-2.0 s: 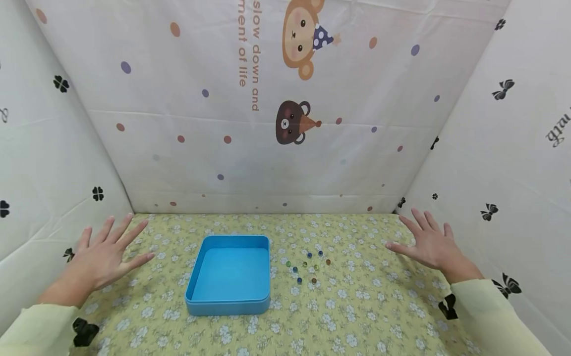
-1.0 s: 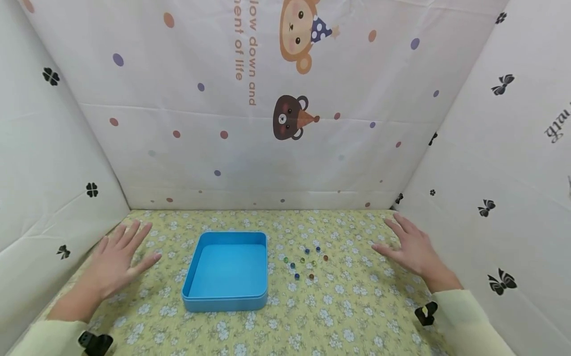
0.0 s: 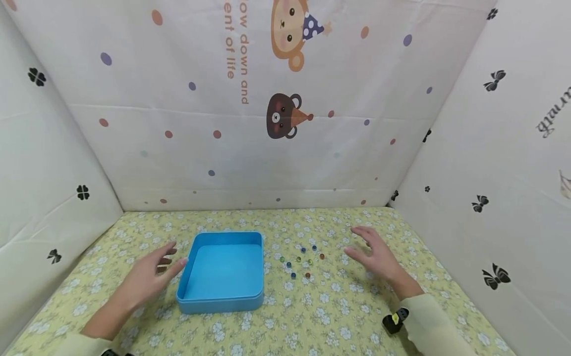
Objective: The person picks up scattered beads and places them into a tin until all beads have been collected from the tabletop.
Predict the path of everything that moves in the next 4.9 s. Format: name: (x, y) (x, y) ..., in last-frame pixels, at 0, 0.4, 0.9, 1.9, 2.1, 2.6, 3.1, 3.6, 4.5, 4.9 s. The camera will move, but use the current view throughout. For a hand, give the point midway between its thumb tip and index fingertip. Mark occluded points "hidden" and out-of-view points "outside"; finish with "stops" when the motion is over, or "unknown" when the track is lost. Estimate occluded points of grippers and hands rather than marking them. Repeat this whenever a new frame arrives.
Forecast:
left hand: (179, 253) (189, 261) (191, 264) (188, 266) (188, 265) (188, 265) (188, 266) (186, 270) (187, 282) (187, 283)
right hand: (352, 240) (345, 240) (337, 244) (325, 253) stops

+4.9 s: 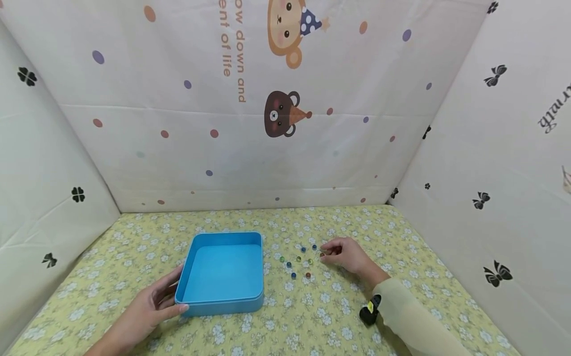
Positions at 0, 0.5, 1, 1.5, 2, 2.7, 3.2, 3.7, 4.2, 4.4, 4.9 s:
amber glass bead: (322, 254) (322, 255) (322, 255) (322, 255) (322, 254) (322, 253) (322, 250) (318, 250) (311, 249) (307, 249) (301, 249)
right hand: (323, 256) (324, 257) (324, 259) (323, 259) (324, 259) (324, 258) (325, 255) (319, 254) (312, 253) (308, 254) (302, 253)

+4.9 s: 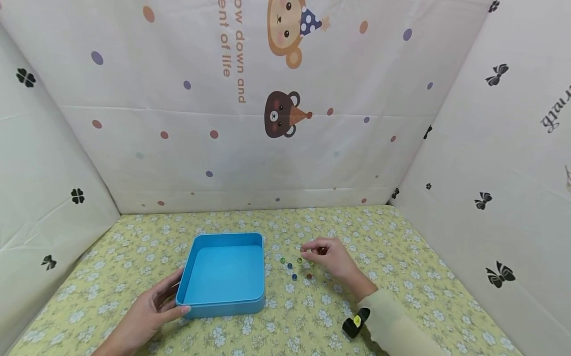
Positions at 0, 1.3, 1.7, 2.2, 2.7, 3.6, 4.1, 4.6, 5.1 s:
amber glass bead: (302, 250) (272, 248) (265, 245) (255, 243) (240, 246) (219, 253) (216, 262) (217, 266) (218, 267)
right hand: (303, 254) (273, 251) (265, 249) (253, 248) (238, 252) (216, 258) (213, 268) (215, 272) (216, 272)

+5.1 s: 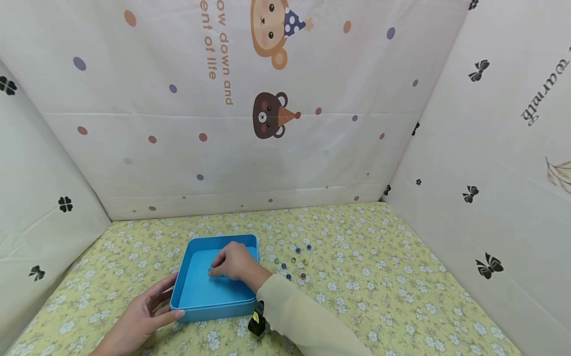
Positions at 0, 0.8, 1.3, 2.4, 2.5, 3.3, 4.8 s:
amber glass bead: (211, 270) (190, 274) stops
right hand: (209, 275) (212, 264) (228, 257) (278, 247) (282, 246) (305, 238) (310, 248)

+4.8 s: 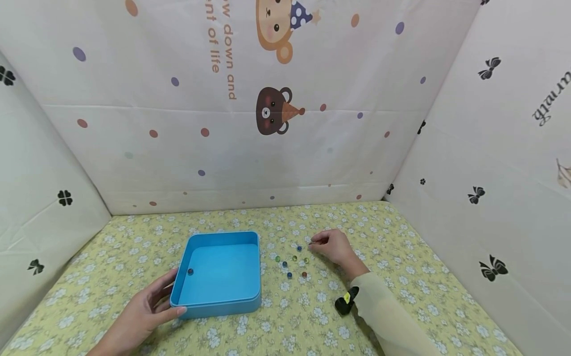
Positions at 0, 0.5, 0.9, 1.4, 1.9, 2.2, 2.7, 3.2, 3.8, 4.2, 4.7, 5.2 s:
blue glass bead: (310, 244) (310, 244) (310, 244) (308, 243) (306, 240) (301, 239) (293, 241) (282, 241) (268, 242) (259, 243) (248, 243) (235, 244)
right hand: (311, 247) (312, 248) (311, 249) (310, 247) (307, 246) (303, 243) (294, 245) (283, 246) (269, 247) (259, 247) (247, 248) (233, 249)

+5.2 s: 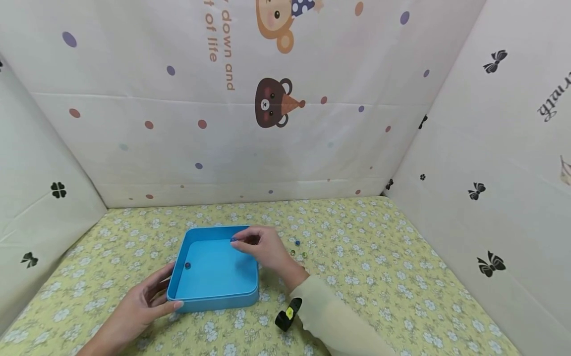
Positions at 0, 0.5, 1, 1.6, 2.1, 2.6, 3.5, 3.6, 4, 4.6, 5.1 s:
blue glass bead: (233, 239) (221, 241) (211, 247) (208, 254) (210, 255) (200, 272) stops
right hand: (231, 244) (219, 245) (208, 252) (206, 259) (207, 259) (206, 253) (249, 239) (255, 239) (273, 238) (293, 237) (301, 245)

